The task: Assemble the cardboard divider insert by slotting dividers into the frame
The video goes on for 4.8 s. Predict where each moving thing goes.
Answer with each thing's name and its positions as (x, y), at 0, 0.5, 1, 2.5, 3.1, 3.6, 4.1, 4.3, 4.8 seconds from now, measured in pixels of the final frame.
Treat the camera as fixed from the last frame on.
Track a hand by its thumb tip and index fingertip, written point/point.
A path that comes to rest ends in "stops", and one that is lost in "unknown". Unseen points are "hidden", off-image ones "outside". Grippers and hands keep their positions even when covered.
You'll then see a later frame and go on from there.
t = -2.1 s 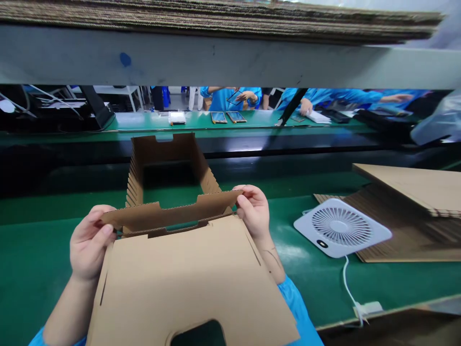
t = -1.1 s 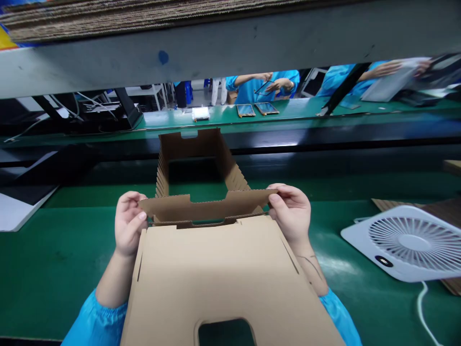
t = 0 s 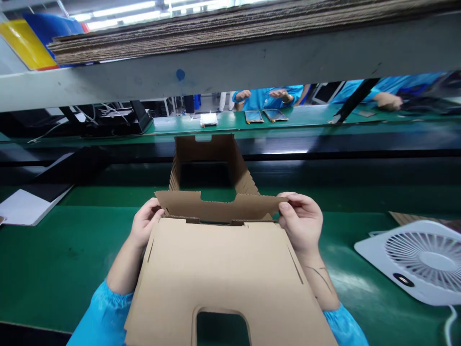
notched cardboard divider: (218, 276) (218, 276) (218, 276) (218, 276) (218, 276) (218, 276) (215, 261) (215, 253) (213, 256)
left hand: (164, 209)/(165, 205) (165, 208)/(161, 206) (165, 210)/(159, 210) (152, 205)/(162, 188) (149, 210)/(164, 210) (149, 222)/(160, 214) (150, 210)/(159, 211) (152, 205)/(159, 208) (157, 215)/(156, 212)
right hand: (278, 202)/(284, 201) (278, 203)/(284, 203) (276, 201)/(282, 201) (281, 201)/(271, 202) (272, 205)/(263, 213) (288, 240)/(268, 218) (274, 218)/(267, 208) (267, 208)/(267, 206) (269, 215)/(267, 213)

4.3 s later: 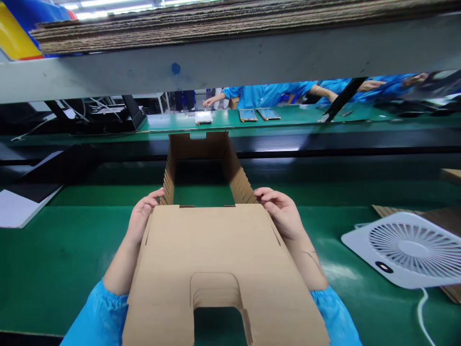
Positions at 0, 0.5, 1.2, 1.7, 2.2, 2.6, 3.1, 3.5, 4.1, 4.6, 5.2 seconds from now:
notched cardboard divider: (212, 250) (211, 252) (210, 255) (208, 257) (200, 249) (205, 244) (207, 190) (205, 183) (202, 188) (200, 195) (203, 200)
left hand: (148, 203)/(154, 207) (153, 214)/(151, 211) (155, 211)/(151, 209) (153, 212)/(150, 210) (153, 207)/(148, 205) (153, 206)/(149, 206) (154, 202)/(154, 203) stops
right hand: (261, 204)/(261, 202) (263, 211)/(261, 209) (267, 215)/(270, 221) (266, 215)/(265, 215) (275, 217)/(267, 214) (264, 210)/(260, 205) (257, 201)/(258, 203) (260, 199)/(262, 204) (257, 199)/(257, 202) (257, 199)/(256, 198) (259, 202)/(258, 201)

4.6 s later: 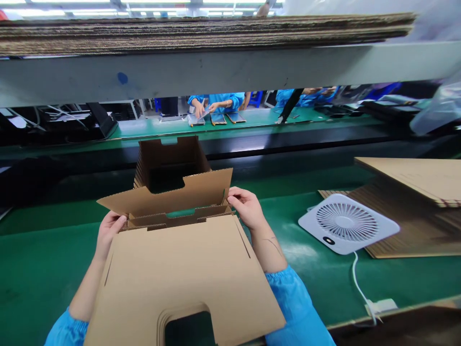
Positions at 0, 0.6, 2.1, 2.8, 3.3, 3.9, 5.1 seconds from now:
notched cardboard divider: (173, 201) (177, 205) (181, 213) stops
notched cardboard divider: (183, 276) (183, 276) (183, 276) (183, 276) (180, 256) stops
right hand: (226, 198)/(226, 197) (227, 201)/(227, 200) (220, 210)/(219, 207) (231, 211)/(220, 195) (236, 211)/(227, 203) (231, 201)/(228, 200) (234, 209)/(229, 199)

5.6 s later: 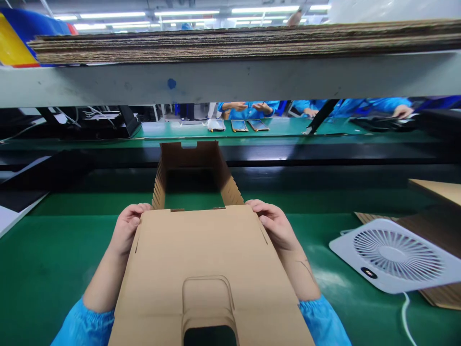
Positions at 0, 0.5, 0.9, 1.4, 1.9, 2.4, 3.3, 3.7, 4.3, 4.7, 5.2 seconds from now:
notched cardboard divider: (203, 253) (199, 250) (198, 250) (198, 252) (200, 258) (201, 262) (202, 267) stops
left hand: (137, 218)/(141, 213) (140, 211)/(141, 209) (141, 210)/(140, 210) (140, 210)/(139, 211) (141, 212)/(138, 214) (130, 227)/(137, 219) (134, 226)/(136, 221) (129, 228)/(135, 220) (132, 230)/(137, 222) (130, 230)/(134, 223) (132, 226)/(135, 224)

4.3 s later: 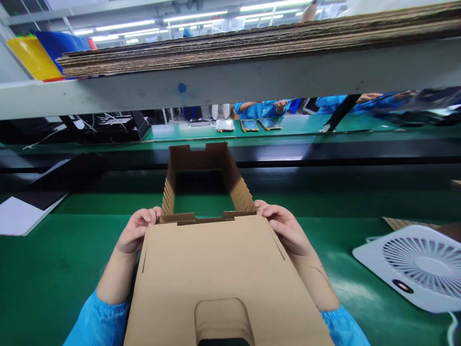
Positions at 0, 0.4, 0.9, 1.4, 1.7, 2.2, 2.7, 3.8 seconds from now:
notched cardboard divider: (215, 271) (215, 270) (214, 269) (208, 256) (210, 244) (205, 191) (207, 189) (212, 204)
left hand: (144, 229)/(148, 222) (142, 229)/(146, 223) (144, 226)/(146, 224) (149, 215)/(148, 215) (156, 218)/(153, 213) (158, 212)/(155, 216) (159, 209)/(157, 209) (163, 220)/(158, 221)
right hand: (269, 222)/(264, 218) (268, 223)/(264, 218) (269, 222)/(263, 217) (266, 215)/(263, 214) (261, 210)/(259, 206) (262, 207)/(262, 212) (261, 202)/(259, 202) (249, 215)/(250, 216)

